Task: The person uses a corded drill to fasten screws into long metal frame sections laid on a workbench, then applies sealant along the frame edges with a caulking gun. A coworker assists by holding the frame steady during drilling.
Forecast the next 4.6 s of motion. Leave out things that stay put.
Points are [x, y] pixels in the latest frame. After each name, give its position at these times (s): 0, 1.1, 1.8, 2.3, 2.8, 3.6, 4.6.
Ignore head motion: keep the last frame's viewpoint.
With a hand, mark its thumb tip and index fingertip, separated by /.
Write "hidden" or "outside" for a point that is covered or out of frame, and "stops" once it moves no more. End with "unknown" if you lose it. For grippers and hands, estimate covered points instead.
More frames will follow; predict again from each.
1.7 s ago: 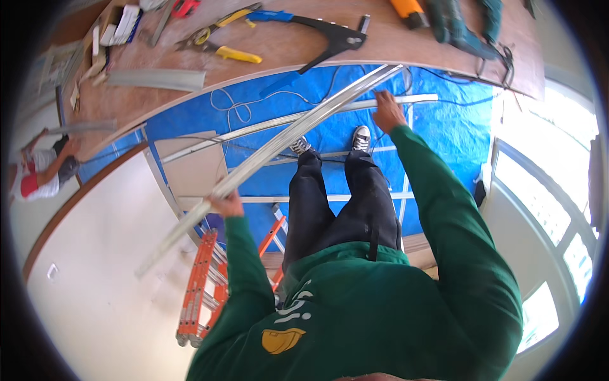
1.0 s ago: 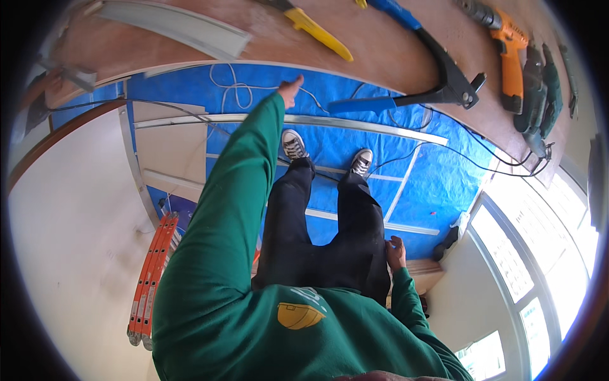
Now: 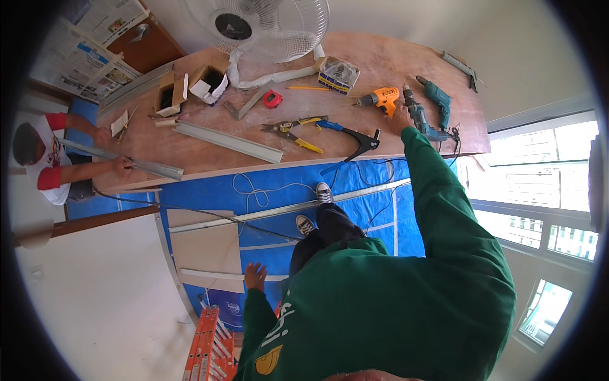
teal corded drill: [437, 95] [431, 93] [433, 96] [433, 96] [432, 102] [469, 130] [195, 163]
dark gray-teal hammer drill: [420, 117] [420, 117] [411, 113] [452, 123] [460, 116] stops
left hand: [248, 266]/[251, 263] [260, 247]/[258, 247] [269, 222]/[265, 222] [255, 247]/[252, 247] [260, 265]/[255, 257] [248, 260]/[246, 258] [189, 210]/[184, 202]
right hand: [382, 116]/[395, 101] [431, 112]/[434, 110] [393, 118]/[415, 113] [442, 121]/[450, 122] [433, 116]/[442, 113] [466, 153]/[462, 141] [252, 190]/[255, 176]

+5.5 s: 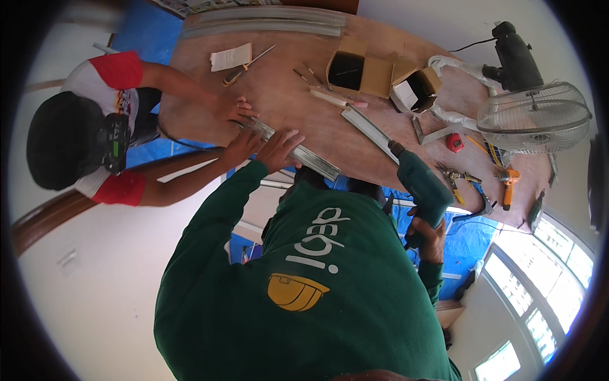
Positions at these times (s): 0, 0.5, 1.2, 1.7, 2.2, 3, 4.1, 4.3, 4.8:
teal corded drill: [423, 188] [375, 182] [330, 147] [323, 148] stops
spliced silver metal frame section: [257, 126] [262, 128] [258, 126] [257, 129] [254, 124] [243, 122] [238, 121] [235, 115] [228, 110]
left hand: [299, 162]/[302, 139] [296, 166]/[301, 158] [284, 144]/[280, 151] [275, 143]/[280, 160] [286, 144]/[286, 154] [279, 155]/[282, 165] [248, 156]/[249, 161] [266, 159]/[255, 137] [261, 145]/[270, 125]
right hand: [416, 221]/[413, 212] [376, 220]/[380, 211] [354, 169]/[350, 144] [353, 169]/[342, 146] [274, 132]/[279, 122] [270, 135]/[273, 130] [270, 144]/[272, 138] [266, 144]/[272, 128] [279, 157]/[285, 138]

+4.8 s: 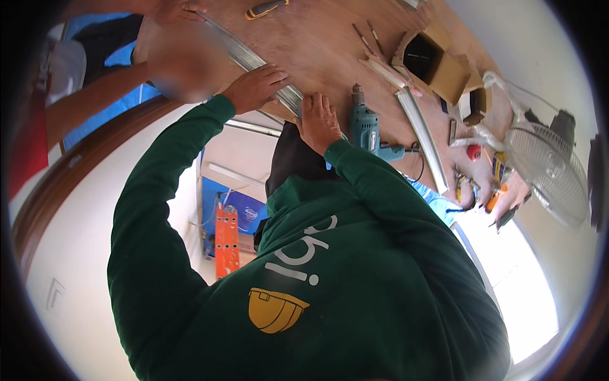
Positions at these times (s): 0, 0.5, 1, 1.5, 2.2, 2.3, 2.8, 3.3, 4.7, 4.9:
teal corded drill: [365, 131] [365, 131] [365, 131] [365, 131] [365, 131] [365, 131] [365, 131] [365, 131] [434, 231] [438, 259]
spliced silver metal frame section: [240, 53] [231, 44] [239, 54] [233, 49] [230, 45] [227, 43] [228, 43] [230, 43] [226, 48] [239, 47]
left hand: [274, 101]/[292, 79] [275, 95]/[295, 76] [317, 144]/[326, 135] [330, 153]/[336, 127] [313, 135]/[319, 103] [310, 115]/[306, 91] [319, 101]/[305, 93] [312, 107]/[305, 88] [308, 131]/[329, 118] [327, 139]/[349, 125]
right hand: [296, 120]/[308, 98] [298, 127]/[313, 97] [324, 166]/[349, 146] [337, 154]/[351, 138] [338, 151]/[347, 143] [335, 145]/[343, 137] [331, 145]/[343, 134] [326, 145]/[343, 134] [412, 239]/[414, 226] [411, 266]/[415, 252]

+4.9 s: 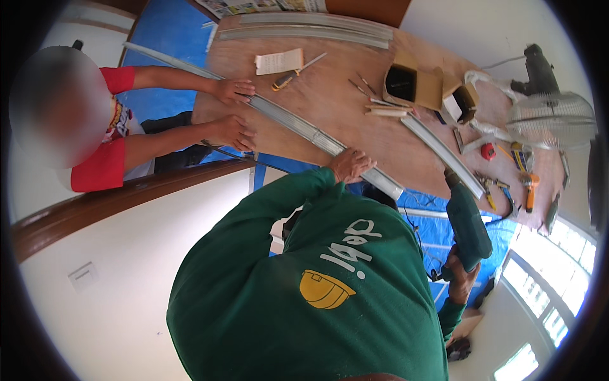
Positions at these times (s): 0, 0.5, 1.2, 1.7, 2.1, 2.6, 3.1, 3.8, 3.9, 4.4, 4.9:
teal corded drill: [467, 225] [466, 233] [473, 225] [473, 223] [466, 229] [466, 227] [469, 228] [485, 222] [485, 217] [476, 195] [473, 196]
spliced silver metal frame section: [276, 112] [295, 120] [303, 121] [299, 121] [305, 122] [297, 118] [300, 119] [315, 115] [317, 117] stops
left hand: [359, 180]/[374, 162] [378, 182]/[391, 165] [402, 182]/[399, 178] [402, 182]/[403, 178] [393, 189]/[409, 175] [393, 190]/[409, 175] [399, 190]/[409, 174] [416, 174]/[424, 155] stops
right hand: [452, 257]/[454, 246] [447, 266]/[452, 249] [459, 257]/[458, 251] [459, 253]/[459, 246] [451, 258]/[450, 256] [450, 258]/[449, 256] [452, 259]/[451, 257] [466, 246]/[465, 247] [467, 239]/[467, 241] [467, 220]/[468, 225] [466, 217]/[475, 205]

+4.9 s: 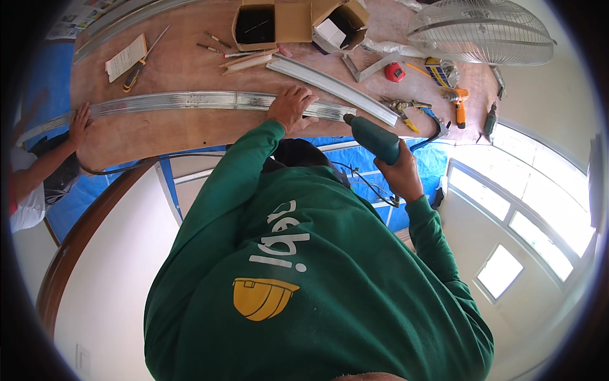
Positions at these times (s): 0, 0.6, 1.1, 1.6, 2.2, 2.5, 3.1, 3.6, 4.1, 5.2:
teal corded drill: [376, 139] [371, 134] [375, 140] [341, 133] [282, 114] [282, 113] [279, 114] [268, 112] [262, 116] [255, 104]
spliced silver metal frame section: [183, 100] [183, 101] [185, 104] [175, 100] [167, 98] [168, 98] [169, 99] [169, 99] [166, 100] [155, 98]
left hand: [314, 121]/[316, 98] [315, 122]/[316, 98] [316, 124]/[317, 101] [247, 118]/[247, 87] [248, 111]/[247, 87] [249, 111]/[248, 87] [250, 111]/[249, 88] [251, 112]/[250, 88] [252, 111]/[250, 87] [234, 108]/[229, 85]
right hand: [378, 159]/[388, 143] [377, 154]/[385, 134] [377, 162]/[386, 139] [342, 161]/[353, 133] [287, 140]/[302, 113] [285, 140]/[305, 109] [284, 140]/[297, 112] [283, 131]/[284, 108] [279, 135]/[279, 111] [262, 129]/[270, 99]

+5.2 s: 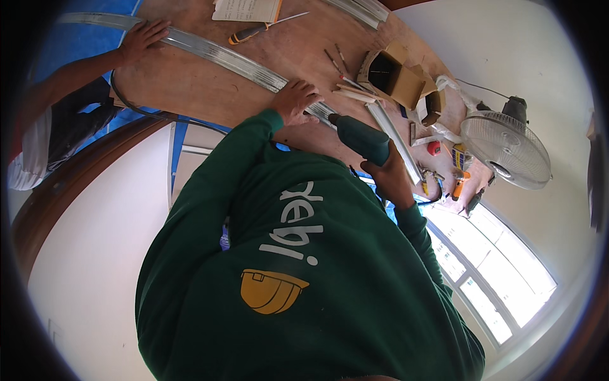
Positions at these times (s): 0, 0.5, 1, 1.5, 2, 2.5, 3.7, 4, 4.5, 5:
teal corded drill: [364, 139] [355, 134] [353, 131] [379, 196] [375, 218] [380, 234] [397, 196] [399, 198] [398, 198] [398, 192]
spliced silver metal frame section: [240, 65] [240, 63] [237, 60] [254, 77] [274, 104] [328, 128] [321, 125] stops
left hand: [314, 121]/[321, 98] [314, 121]/[323, 99] [314, 121]/[323, 100] [238, 83]/[248, 57] [254, 105]/[264, 85] [353, 159]/[363, 144] [341, 151]/[350, 133] stops
right hand: [365, 163]/[375, 142] [364, 156]/[370, 131] [362, 155]/[369, 127] [371, 218]/[389, 201] [365, 236]/[381, 223] [371, 250]/[385, 238] [392, 215]/[403, 202] [393, 214]/[404, 203] [392, 213]/[405, 200] [395, 210]/[406, 196]

